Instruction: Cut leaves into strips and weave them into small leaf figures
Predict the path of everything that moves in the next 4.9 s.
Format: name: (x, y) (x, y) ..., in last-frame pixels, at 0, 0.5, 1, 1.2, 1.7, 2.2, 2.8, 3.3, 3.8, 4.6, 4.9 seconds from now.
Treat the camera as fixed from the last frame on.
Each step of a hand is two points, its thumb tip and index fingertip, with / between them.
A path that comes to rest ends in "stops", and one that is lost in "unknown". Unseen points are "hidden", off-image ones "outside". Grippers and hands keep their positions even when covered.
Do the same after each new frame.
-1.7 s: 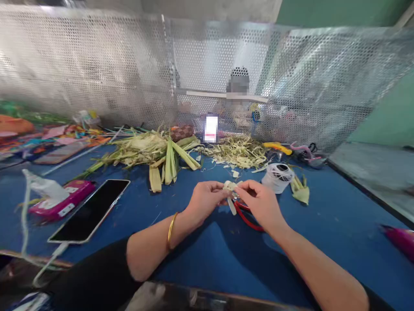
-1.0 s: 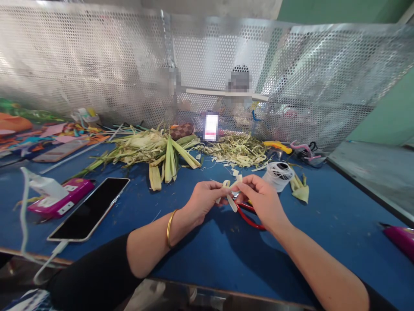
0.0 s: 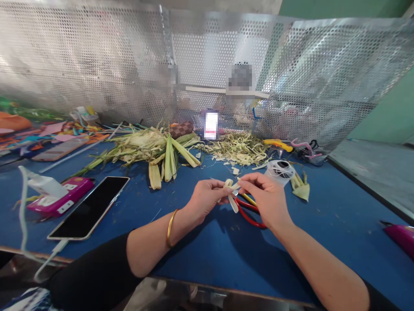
small woven pale leaf-strip figure: (230, 188) (230, 187) (231, 187) (232, 192) (236, 203) (236, 202) (230, 198) (226, 189) stops
left hand: (236, 189)/(234, 194) (233, 191)/(233, 191) (233, 194)/(235, 193) (234, 197)/(235, 201) (238, 209)/(239, 215) (244, 210)/(238, 217) (241, 198)/(238, 206) (235, 193)/(230, 200) (235, 189)/(231, 194) (233, 186)/(231, 189) (236, 189)/(232, 192)
right hand: (238, 180)/(239, 183) (235, 186)/(235, 190) (234, 186)/(232, 181) (234, 188)/(228, 190) (234, 187)/(237, 194) (242, 178)/(243, 185) (235, 184)/(237, 191) (226, 204)/(223, 204) (226, 201)/(225, 204) (234, 189)/(236, 197) (235, 183)/(236, 193)

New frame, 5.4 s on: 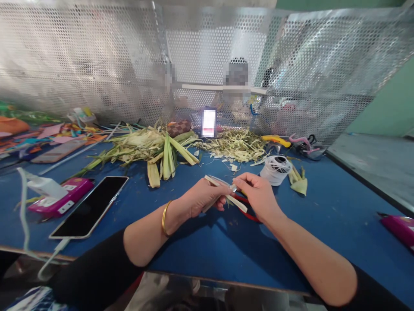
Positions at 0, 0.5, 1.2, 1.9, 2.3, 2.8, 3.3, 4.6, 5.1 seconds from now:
small woven pale leaf-strip figure: (228, 193) (227, 195) (232, 202) (234, 197) (232, 195) (227, 183) (223, 181) (228, 192) (232, 192)
left hand: (235, 192)/(231, 196) (235, 195)/(230, 197) (239, 205)/(231, 207) (243, 191)/(232, 205) (239, 195)/(236, 203) (233, 186)/(231, 190) (228, 178)/(228, 183) (238, 197)/(233, 201) (240, 195)/(229, 207)
right hand: (233, 179)/(235, 187) (233, 180)/(235, 188) (236, 178)/(232, 177) (232, 179)/(237, 184) (237, 178)/(238, 181) (220, 200)/(218, 200) (231, 186)/(229, 178) (235, 185)/(234, 190) (234, 181)/(234, 189)

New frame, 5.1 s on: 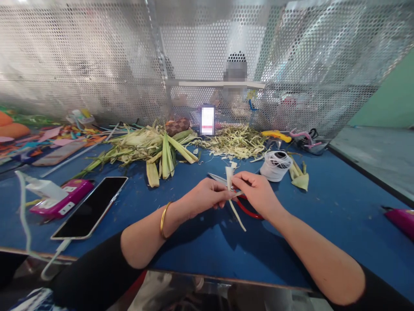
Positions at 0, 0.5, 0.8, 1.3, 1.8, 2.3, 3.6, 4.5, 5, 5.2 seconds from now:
small woven pale leaf-strip figure: (230, 189) (225, 179) (226, 180) (227, 184) (230, 171) (232, 172) (223, 180) (231, 201) (228, 183) (227, 182)
left hand: (238, 192)/(228, 205) (230, 177)/(229, 188) (229, 175)/(230, 181) (229, 179)/(230, 188) (223, 167)/(226, 178) (221, 175)/(223, 174) (230, 179)/(229, 183) (241, 203)/(226, 216) (228, 186)/(234, 191) (228, 186)/(234, 188)
right hand: (233, 178)/(232, 187) (240, 169)/(238, 174) (233, 182)/(234, 190) (246, 163)/(242, 171) (241, 173)/(240, 179) (238, 177)/(236, 181) (230, 186)/(237, 199) (227, 187)/(227, 189) (235, 183)/(232, 187) (234, 182)/(233, 187)

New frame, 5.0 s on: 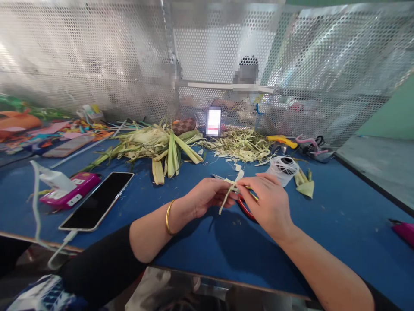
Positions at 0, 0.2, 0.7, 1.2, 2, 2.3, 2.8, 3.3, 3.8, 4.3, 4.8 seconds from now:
left hand: (234, 187)/(239, 193) (234, 188)/(239, 190) (237, 181)/(237, 181) (241, 186)/(240, 186) (231, 180)/(228, 179) (232, 183)/(230, 181) (233, 197)/(238, 200) (240, 189)/(235, 191) (237, 184)/(234, 186) (244, 196)/(243, 201) (240, 187)/(240, 192)
right hand: (241, 185)/(238, 189) (241, 184)/(239, 189) (238, 188)/(233, 189) (241, 183)/(240, 186) (236, 183)/(238, 168) (235, 189)/(228, 192) (239, 184)/(240, 189) (247, 175)/(245, 175) (239, 188)/(235, 191) (240, 186)/(232, 183) (241, 181)/(239, 180)

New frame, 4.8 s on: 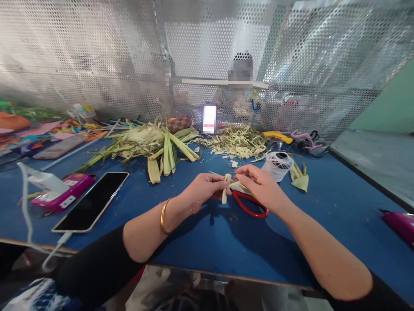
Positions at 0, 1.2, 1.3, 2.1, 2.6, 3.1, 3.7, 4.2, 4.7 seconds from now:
left hand: (235, 183)/(235, 188) (235, 183)/(231, 188) (234, 183)/(230, 188) (230, 181)/(228, 185) (235, 182)/(232, 188) (238, 181)/(235, 186) (237, 185)/(238, 188) (238, 189)/(238, 189) (241, 193)/(237, 190)
right hand: (236, 178)/(234, 177) (234, 181)/(224, 172) (237, 178)/(227, 172) (234, 181)/(229, 180) (232, 180)/(235, 184) (234, 177)/(230, 177) (234, 181)/(238, 173) (229, 183)/(233, 179) (230, 187)/(235, 183)

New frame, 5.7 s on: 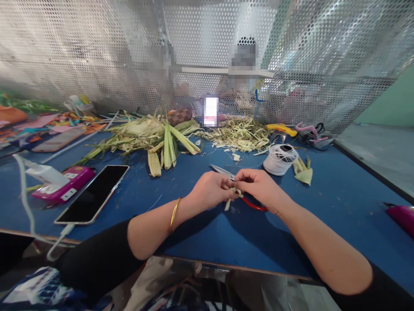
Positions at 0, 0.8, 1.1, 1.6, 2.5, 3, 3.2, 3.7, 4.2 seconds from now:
small woven pale leaf-strip figure: (234, 191) (237, 190) (237, 185) (230, 179) (224, 175) stops
left hand: (236, 196)/(236, 196) (249, 197)/(239, 204) (243, 191)/(242, 198) (237, 184)/(235, 191) (232, 174)/(230, 179) (236, 173)/(231, 177) (233, 167)/(229, 174) (231, 164)/(230, 169) (236, 172)/(229, 173)
right hand: (233, 185)/(237, 188) (235, 172)/(236, 178) (235, 170)/(237, 176) (233, 174)/(235, 180) (234, 181)/(226, 182) (233, 184)/(226, 187) (231, 185)/(227, 190) (239, 172)/(236, 165) (236, 170)/(237, 180)

